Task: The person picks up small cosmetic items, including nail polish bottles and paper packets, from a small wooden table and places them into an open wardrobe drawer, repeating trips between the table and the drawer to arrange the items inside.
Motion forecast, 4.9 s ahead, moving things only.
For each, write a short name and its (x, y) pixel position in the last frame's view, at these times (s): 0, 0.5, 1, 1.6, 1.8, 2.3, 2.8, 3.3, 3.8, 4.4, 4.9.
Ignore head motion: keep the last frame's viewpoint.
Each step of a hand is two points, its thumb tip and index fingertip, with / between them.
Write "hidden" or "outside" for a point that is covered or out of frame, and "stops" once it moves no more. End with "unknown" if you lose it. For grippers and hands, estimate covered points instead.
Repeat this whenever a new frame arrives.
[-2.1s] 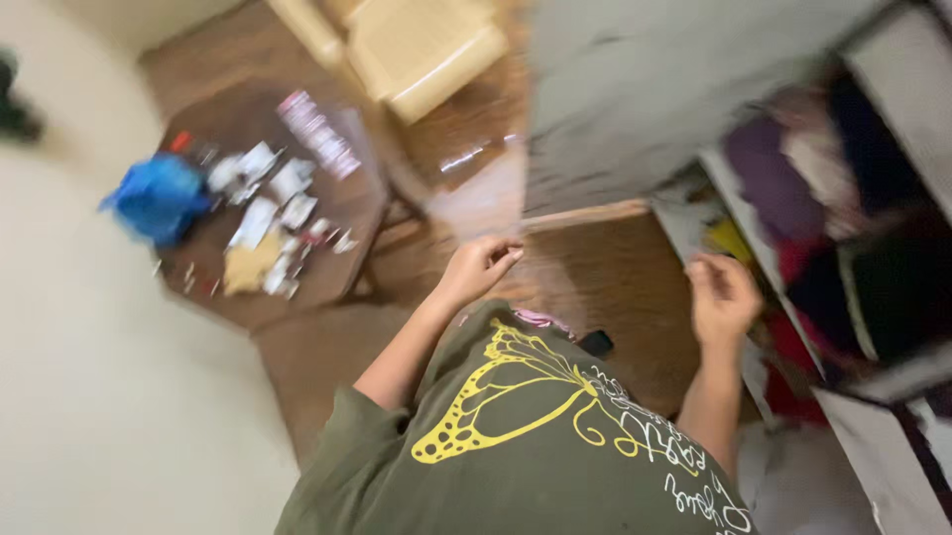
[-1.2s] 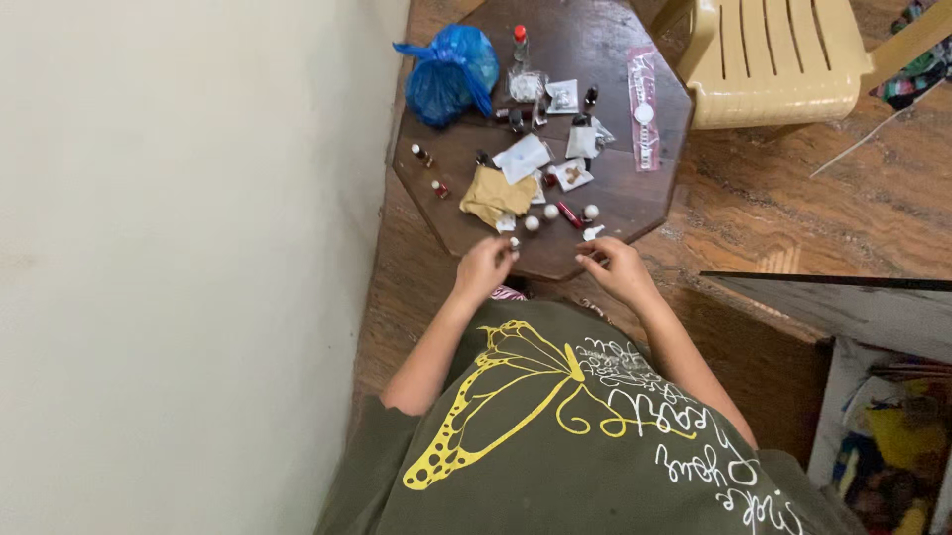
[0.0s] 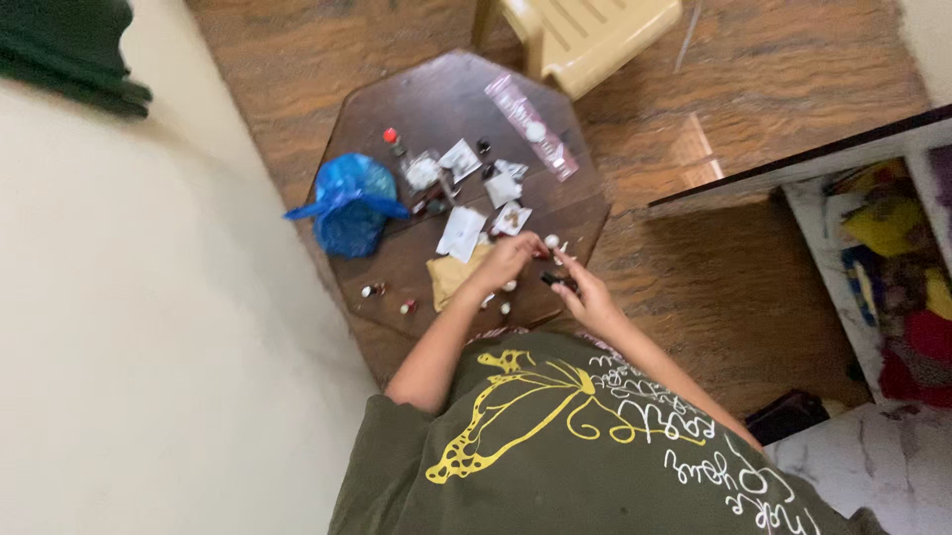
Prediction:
dark nail polish bottle with black cap: (556, 279) (655, 337) (699, 363) (894, 460) (928, 528) outside outside outside outside hidden hidden
dark green nail polish bottle with black cap: (483, 147) (524, 169) (561, 189) (844, 419) (878, 457) outside outside outside outside hidden hidden
left hand: (544, 233)/(549, 235) (479, 151)/(472, 143) (488, 162)/(480, 164) (695, 343)/(686, 338) (708, 353)/(701, 350) (853, 399)/(834, 397) outside (896, 453)/(898, 437) (842, 422)/(848, 414) (872, 428)/(869, 400) (878, 362)/(897, 334)
right hand: (554, 289)/(557, 251) (610, 346)/(630, 311) (615, 358)/(639, 330) (705, 385)/(731, 367) (719, 428)/(742, 417) (760, 491)/(779, 501) outside (935, 492)/outside (849, 444)/(861, 437) (846, 431)/(876, 416) outside

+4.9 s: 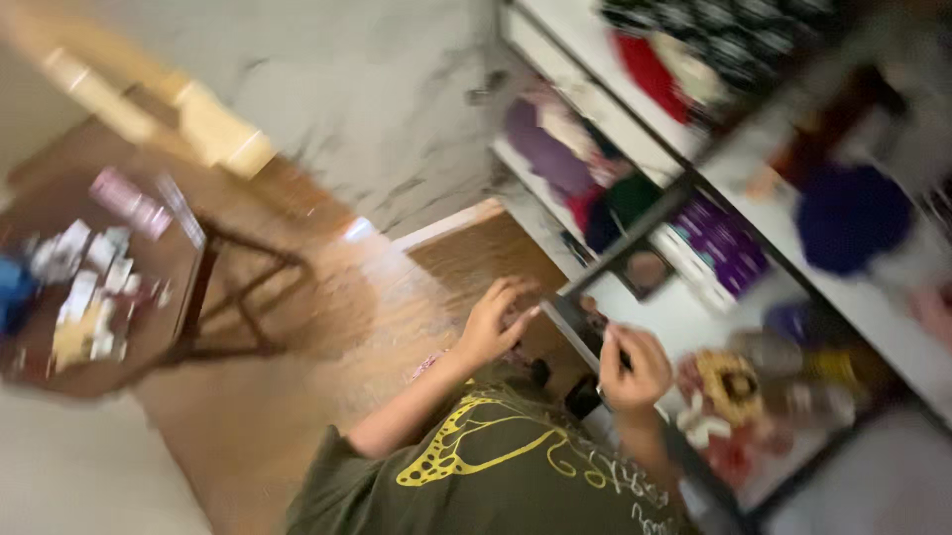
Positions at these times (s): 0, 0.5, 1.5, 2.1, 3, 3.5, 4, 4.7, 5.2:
left hand: (534, 311)/(533, 282) (422, 358)/(413, 325) (207, 449)/(196, 443) (84, 423)/(72, 417) (76, 353)/(78, 344) (80, 361)/(82, 352) (73, 371)/(72, 364) stops
right hand: (608, 331)/(613, 331) (472, 313)/(470, 306) (197, 388)/(184, 387) (115, 348)/(113, 341) (146, 319)/(151, 311) (166, 291)/(170, 271) (163, 286)/(158, 271) (140, 278)/(146, 257) (139, 288)/(139, 274)

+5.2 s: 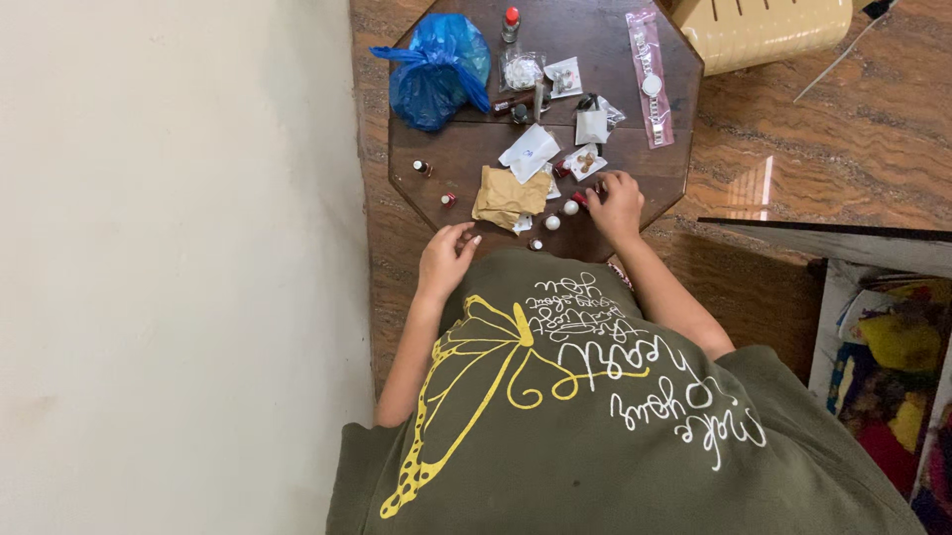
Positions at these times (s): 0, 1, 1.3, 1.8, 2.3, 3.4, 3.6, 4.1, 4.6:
small silver keys: (628, 231) (628, 231) (628, 231) (628, 231) (628, 231) (628, 231) (628, 231) (663, 238) (663, 254)
left hand: (480, 236)/(474, 220) (472, 247)/(465, 232) (478, 249)/(471, 232) (497, 247)/(493, 231) (542, 263)/(562, 249) (672, 405)/(680, 409) (690, 358)/(699, 351) (637, 251)/(635, 207) (634, 242)/(630, 241)
right hand: (582, 181)/(593, 165) (596, 183)/(600, 154) (538, 220)/(533, 202) (552, 244)/(548, 223) (588, 306)/(600, 291) (693, 476)/(702, 475) (714, 452)/(729, 448) (699, 361)/(708, 349) (699, 373)/(707, 363)

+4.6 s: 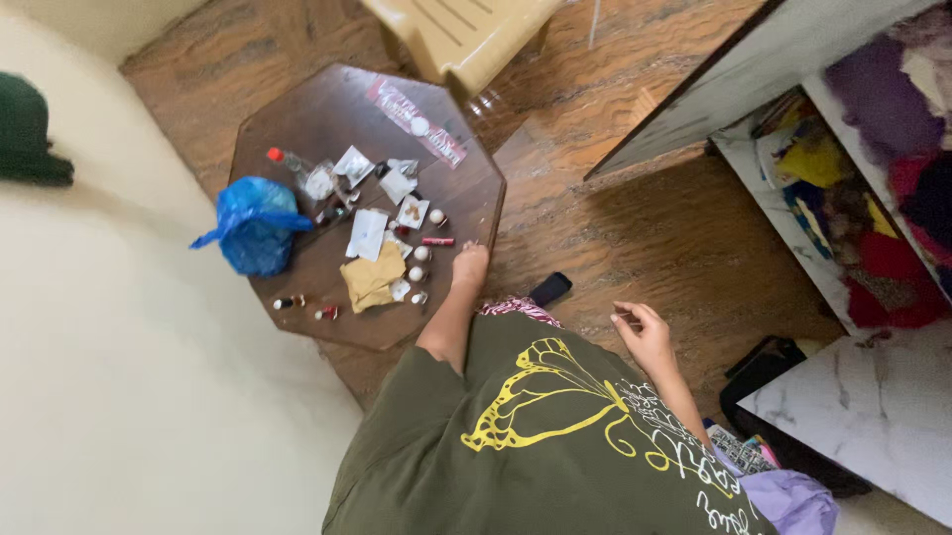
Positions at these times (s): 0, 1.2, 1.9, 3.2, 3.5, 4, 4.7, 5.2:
small silver keys: (470, 245) (742, 373) outside outside outside outside outside hidden
left hand: (482, 244)/(482, 244) (760, 373)/(764, 374) outside outside outside outside (901, 328)/(905, 318) (723, 344)/(726, 329)
right hand: (613, 316)/(615, 301) (736, 384)/(738, 380) outside outside outside outside outside (824, 302)/(820, 295)

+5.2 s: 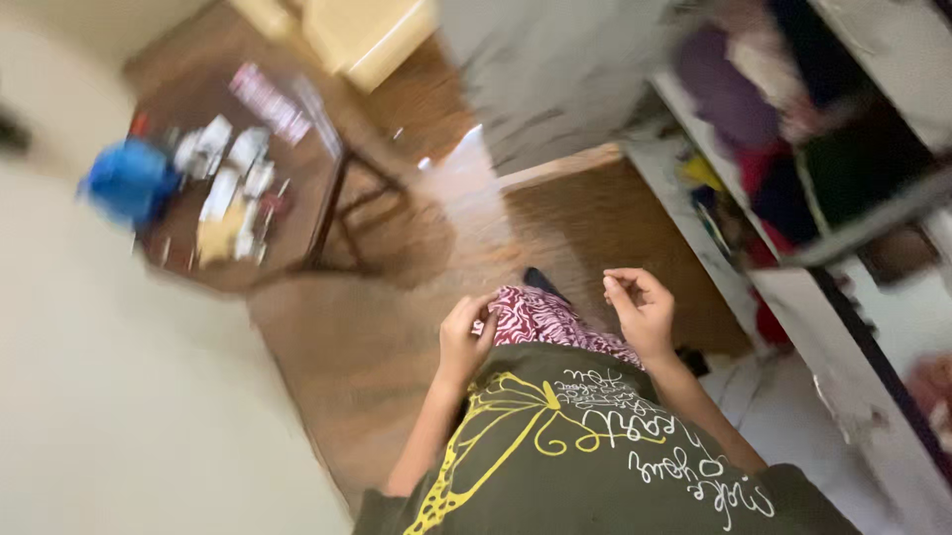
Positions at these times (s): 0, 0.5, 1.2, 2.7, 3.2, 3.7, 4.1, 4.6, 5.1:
white card packet with ring-shaped jewelry: hidden hidden hidden (221, 154) (232, 158) (240, 256) (243, 277) (288, 289) (305, 317)
left hand: (499, 312)/(497, 296) (411, 352)/(403, 340) (319, 405)/(315, 385) (189, 289)/(181, 276) (158, 303)/(155, 290) (199, 272)/(200, 240) (245, 288)/(253, 279) (250, 203)/(243, 176) (251, 185)/(241, 160)
right hand: (609, 281)/(608, 274) (463, 271)/(458, 272) (375, 331)/(377, 331) (240, 190)/(243, 183) (235, 167)/(240, 159) (264, 276)/(257, 266) (269, 293)/(268, 274) (303, 304)/(308, 300) (322, 336)/(326, 331)

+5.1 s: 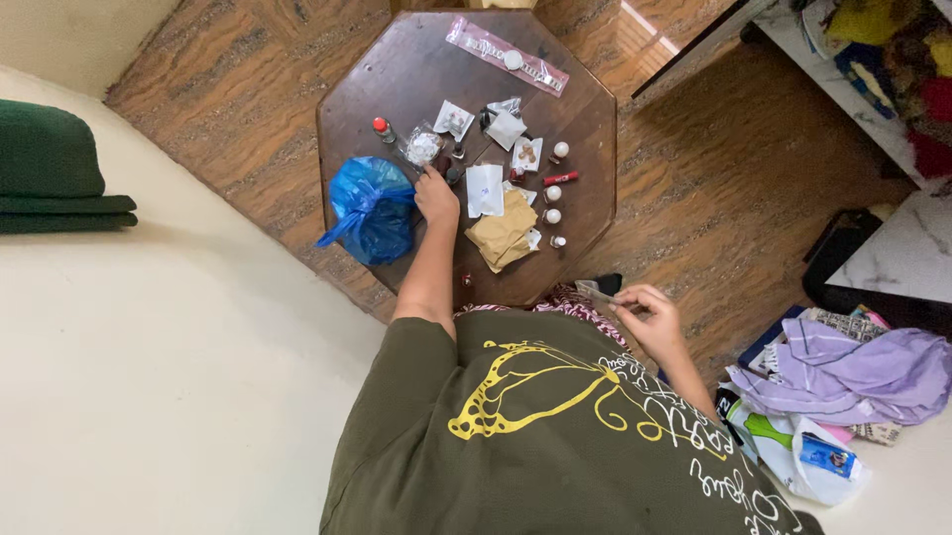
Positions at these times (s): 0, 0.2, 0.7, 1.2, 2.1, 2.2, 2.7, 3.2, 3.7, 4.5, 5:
white card packet with ring-shaped jewelry: (595, 293) (594, 287) (570, 277) (585, 260) (689, 310) (700, 305) (814, 277) (926, 286) outside outside outside
brown lip gloss tube: (419, 169) (418, 172) (481, 200) (568, 252) (714, 340) (729, 334) (870, 307) outside outside outside outside
red lipstick tube: (561, 178) (561, 178) (561, 178) (561, 178) (601, 158) (605, 156) (625, 146) (892, 222) outside hidden hidden
left hand: (439, 172)/(416, 146) (434, 177)/(418, 154) (483, 213)/(481, 203) (583, 299)/(584, 274) (577, 174)/(572, 178) (573, 172)/(568, 176) (608, 141)/(603, 136) (834, 202)/(836, 211) outside outside outside
right hand: (617, 307)/(618, 300) (614, 302)/(616, 295) (586, 285)/(585, 281) (598, 263)/(591, 254) (695, 323)/(689, 318) (707, 319)/(702, 315) (812, 291)/(808, 288) (916, 304)/(914, 297) outside outside outside

